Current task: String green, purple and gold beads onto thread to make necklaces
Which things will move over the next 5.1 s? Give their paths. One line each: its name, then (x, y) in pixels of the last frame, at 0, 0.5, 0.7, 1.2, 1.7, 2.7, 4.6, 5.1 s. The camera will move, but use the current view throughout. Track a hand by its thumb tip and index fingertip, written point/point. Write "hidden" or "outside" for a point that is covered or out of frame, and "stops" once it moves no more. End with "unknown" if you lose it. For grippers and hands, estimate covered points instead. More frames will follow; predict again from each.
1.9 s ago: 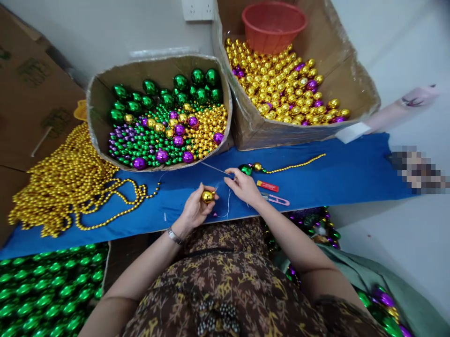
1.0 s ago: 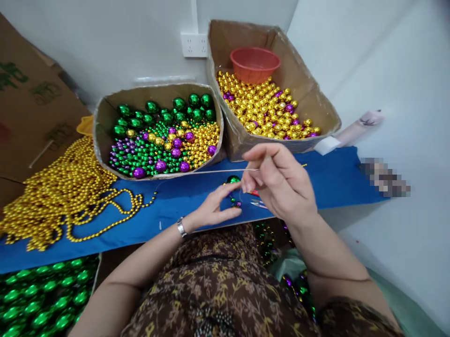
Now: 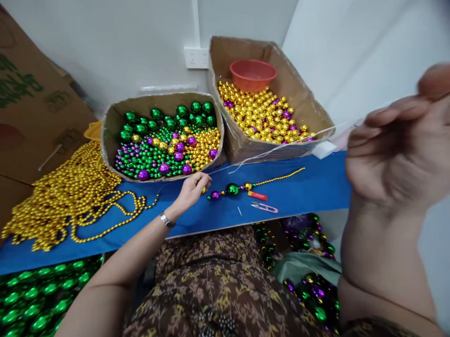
long needle with white thread: (251, 151) (211, 179) (204, 183) (208, 191) (208, 194) (209, 200) hidden hidden
partly strung bead necklace: (241, 188) (241, 188) (241, 188) (241, 188) (241, 188) (241, 188) (241, 188) (236, 180)
left hand: (208, 175)/(210, 180) (189, 168)/(195, 174) (187, 165)/(195, 173) (187, 164)/(193, 175) (188, 168)/(190, 178) (202, 179)/(197, 187) (207, 171)/(205, 168) (200, 199)/(206, 200)

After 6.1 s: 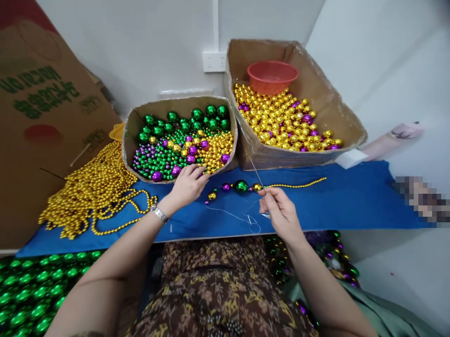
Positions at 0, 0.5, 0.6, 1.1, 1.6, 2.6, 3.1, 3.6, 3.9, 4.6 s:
long needle with white thread: (257, 174) (248, 174) (245, 173) (237, 171) (238, 161) (238, 163) (236, 164) (243, 170) (233, 171) (231, 174)
left hand: (206, 181)/(209, 177) (205, 147)/(201, 136) (206, 140)/(202, 132) (200, 161)/(200, 154) (225, 162)/(231, 151) (205, 161)/(207, 156) (205, 142)/(206, 134) (200, 145)/(198, 139) (179, 157)/(179, 148) (172, 145)/(171, 144)
right hand: (266, 195)/(259, 193) (259, 193)/(253, 193) (257, 192)/(251, 192) (247, 183)/(242, 184) (245, 173)/(239, 174) (244, 176)/(240, 177) (240, 179)/(237, 180) (248, 185)/(244, 185) (238, 181)/(234, 183) (237, 183)/(233, 184)

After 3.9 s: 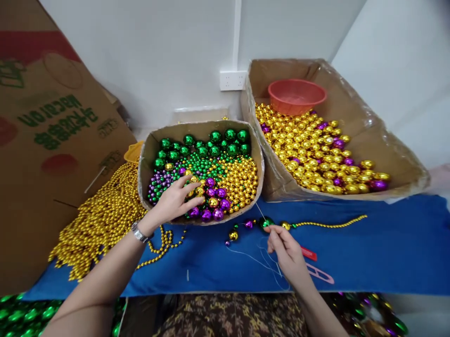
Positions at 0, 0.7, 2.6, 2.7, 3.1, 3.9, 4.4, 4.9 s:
long needle with white thread: (262, 215) (260, 217) (294, 206) (295, 206) (281, 206) (271, 205) (256, 231) (256, 240)
large green bead: hidden hidden hidden hidden hidden (248, 169) (232, 201) (247, 232)
left hand: (200, 197)/(200, 183) (190, 174)/(188, 172) unknown
right hand: (271, 231)/(264, 230) (269, 233)/(261, 230) (305, 228)/(296, 229) (305, 227)/(295, 226) (293, 226)/(284, 226) (285, 228)/(273, 222) (276, 255)/(268, 250) (269, 257)/(262, 253)

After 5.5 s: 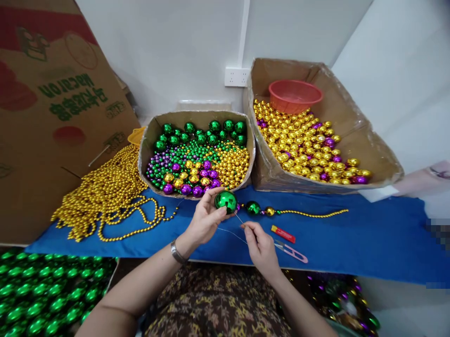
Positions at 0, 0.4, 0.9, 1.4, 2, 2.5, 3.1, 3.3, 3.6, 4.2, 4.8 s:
long needle with white thread: (238, 217) (238, 219) (239, 221) (245, 196) (243, 197) (237, 200) (237, 212) (250, 208) (252, 201) outside (335, 198)
large green bead: (226, 202) (226, 205) (231, 211) (250, 210) (250, 210) (244, 212) (242, 223) (208, 221) stops
small gold bead: hidden hidden hidden hidden (234, 176) (230, 185) (239, 219) (249, 226) (241, 226) (224, 225) (212, 224)
left hand: (228, 208)/(224, 190) (229, 213)/(224, 192) (234, 218)/(234, 197) (236, 180)/(237, 173) (233, 175)/(235, 171) (230, 186)/(229, 180) (237, 212)/(236, 213) (249, 209)/(248, 211) (248, 208)/(251, 201) (236, 237)/(237, 232) (213, 228)/(216, 217)
right hand: (247, 228)/(241, 227) (247, 229)/(242, 228) (247, 229)/(241, 226) (259, 225)/(254, 225) (261, 226)/(256, 227) (257, 229)/(252, 229) (252, 230)/(248, 229) (255, 220)/(250, 212) (254, 215)/(246, 215) (425, 206)/(412, 204) outside

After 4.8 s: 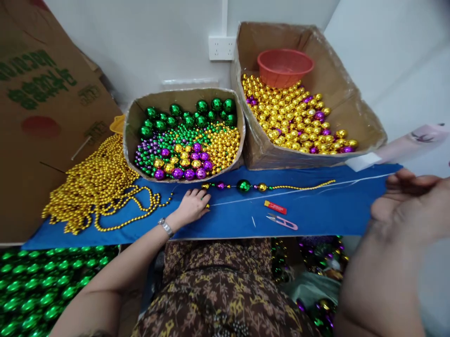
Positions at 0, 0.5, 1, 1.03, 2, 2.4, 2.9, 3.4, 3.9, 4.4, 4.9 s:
long needle with white thread: (321, 165) (264, 168) (259, 177) (258, 177) (230, 182) (231, 190) (231, 195) stops
large purple bead: hidden hidden hidden hidden (211, 165) (217, 177) (218, 182) stops
left hand: (208, 210)/(211, 199) (203, 145)/(203, 148) (202, 142)/(202, 142) (202, 144)/(202, 144) (209, 160)/(214, 155) (221, 178)/(221, 170) (220, 181)/(220, 175) (220, 183)/(220, 176) stops
right hand: outside/(449, 164) (261, 191)/(252, 193) (260, 196)/(251, 195) (259, 195)/(250, 195) (246, 200)/(238, 195) (244, 203)/(236, 198) (243, 205)/(235, 202) stops

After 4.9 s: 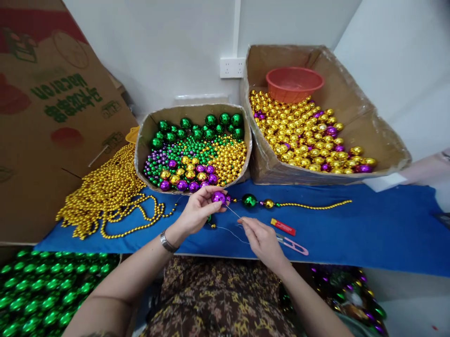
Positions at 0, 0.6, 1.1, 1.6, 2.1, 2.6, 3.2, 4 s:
long needle with white thread: (233, 213) (234, 193) (232, 194) (234, 191) (233, 194) (233, 194) (236, 191) (240, 190)
large purple bead: (219, 199) (244, 206) (242, 206) (242, 203) (242, 205) (244, 207) stops
small green bead: hidden hidden hidden (217, 167) (221, 180) (237, 198) (242, 198) (244, 198)
left hand: (222, 202)/(222, 190) (206, 155)/(210, 151) (204, 156)/(208, 157) (216, 165)/(220, 164) (221, 179)/(223, 175) (233, 194)/(232, 184) (193, 160)/(193, 159) (163, 147)/(163, 147)
right hand: (246, 224)/(237, 221) (252, 218)/(246, 214) (251, 216)/(244, 215) (251, 216)/(244, 212) (253, 217)/(246, 213) stops

